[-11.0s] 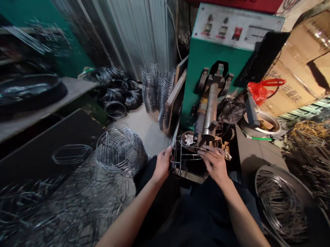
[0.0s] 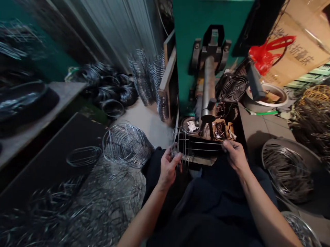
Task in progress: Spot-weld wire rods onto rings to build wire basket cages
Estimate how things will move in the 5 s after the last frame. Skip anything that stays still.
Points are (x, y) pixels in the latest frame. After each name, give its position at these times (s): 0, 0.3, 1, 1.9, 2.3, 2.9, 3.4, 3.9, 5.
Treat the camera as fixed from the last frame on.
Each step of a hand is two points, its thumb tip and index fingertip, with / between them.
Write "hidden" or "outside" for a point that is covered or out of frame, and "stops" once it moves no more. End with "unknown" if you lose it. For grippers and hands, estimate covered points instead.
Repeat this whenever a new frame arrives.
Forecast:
wire basket cage: (182, 146) (184, 143) (190, 139) (194, 135) (194, 134) (195, 134) (195, 130) (198, 132) (197, 135)
U-shaped wire rod: (204, 145) (206, 142) (210, 140) (212, 135) (211, 133) (212, 133) (211, 133) (214, 133) (219, 139)
left hand: (181, 153)/(177, 142) (185, 149)/(179, 139) (192, 144)/(185, 136) (195, 136)/(188, 129) (195, 135)/(189, 128) (196, 132)/(190, 126) (197, 132)/(190, 127) (199, 133)/(192, 128) (204, 135)/(194, 129)
right hand: (224, 141)/(230, 152) (222, 139)/(230, 149) (224, 136)/(231, 145) (227, 132)/(234, 140) unknown

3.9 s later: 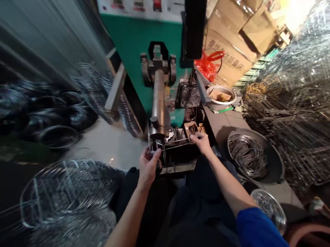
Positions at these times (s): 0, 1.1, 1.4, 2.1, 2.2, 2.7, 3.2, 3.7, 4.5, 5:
wire basket cage: (161, 148) (160, 150) (158, 155) (147, 169) (148, 170) (156, 166) (158, 162) (158, 159) (159, 156) (159, 155)
U-shaped wire rod: (178, 143) (184, 147) (180, 151) (170, 163) (170, 164) hidden hidden hidden hidden hidden
U-shaped wire rod: hidden (252, 150) (246, 143) (210, 150) (205, 147) (182, 162) (175, 160) (175, 157) (174, 152) (175, 151)
left hand: (161, 149)/(155, 144) (166, 149)/(157, 145) (162, 161)/(154, 152) (148, 177)/(141, 167) (147, 177)/(142, 167) (156, 177)/(149, 166) (158, 174)/(151, 164) (158, 169)/(151, 160) (158, 162)/(152, 154) (158, 160)/(153, 153)
right hand: (188, 135)/(197, 141) (253, 149)/(252, 151) (251, 140)/(248, 137) (227, 141)/(227, 142) (219, 139)/(219, 141) (195, 149)/(204, 157) (181, 152)/(195, 156) (179, 147)/(194, 150) (178, 142)/(193, 146) (178, 140)/(192, 145)

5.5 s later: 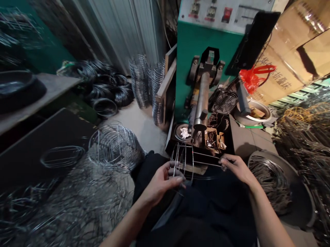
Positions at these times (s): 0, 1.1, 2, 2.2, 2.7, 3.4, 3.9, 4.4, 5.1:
wire basket cage: (185, 164) (184, 152) (187, 146) (188, 146) (186, 147) (187, 142) (188, 140) (199, 204) (194, 198)
U-shaped wire rod: (206, 162) (203, 153) (202, 147) (202, 146) (200, 148) (199, 142) (199, 143) hidden hidden
left hand: (182, 176)/(180, 163) (184, 162)/(180, 151) (186, 151)/(182, 142) (187, 150)/(182, 142) (186, 152)/(182, 143) (186, 144)/(182, 137) (187, 142)/(183, 136) (180, 201)/(177, 199) (186, 157)/(190, 153)
right hand: (219, 158)/(222, 165) (214, 147)/(222, 154) (213, 139)/(221, 147) (213, 138)/(221, 146) (210, 144)/(215, 154) (206, 137)/(213, 145) (207, 137)/(212, 143) (218, 167)/(217, 172) (208, 161)/(204, 154)

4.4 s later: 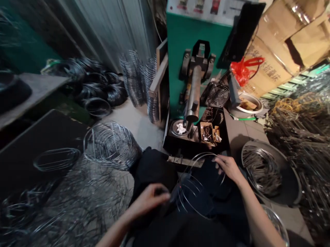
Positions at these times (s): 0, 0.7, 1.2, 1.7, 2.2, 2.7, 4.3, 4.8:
wire basket cage: (197, 191) (192, 186) (188, 179) (191, 177) (191, 176) (192, 179) (184, 154) (180, 151)
left hand: (178, 188)/(176, 187) (183, 149)/(187, 145) (179, 139)/(181, 141) (178, 134)/(181, 136) (179, 134)/(180, 137) (178, 134)/(180, 138) (184, 167)/(176, 157) (181, 164)/(173, 155)
right hand: (214, 156)/(213, 161) (204, 151)/(201, 146) (199, 141)/(194, 137) (199, 136)/(194, 132) stops

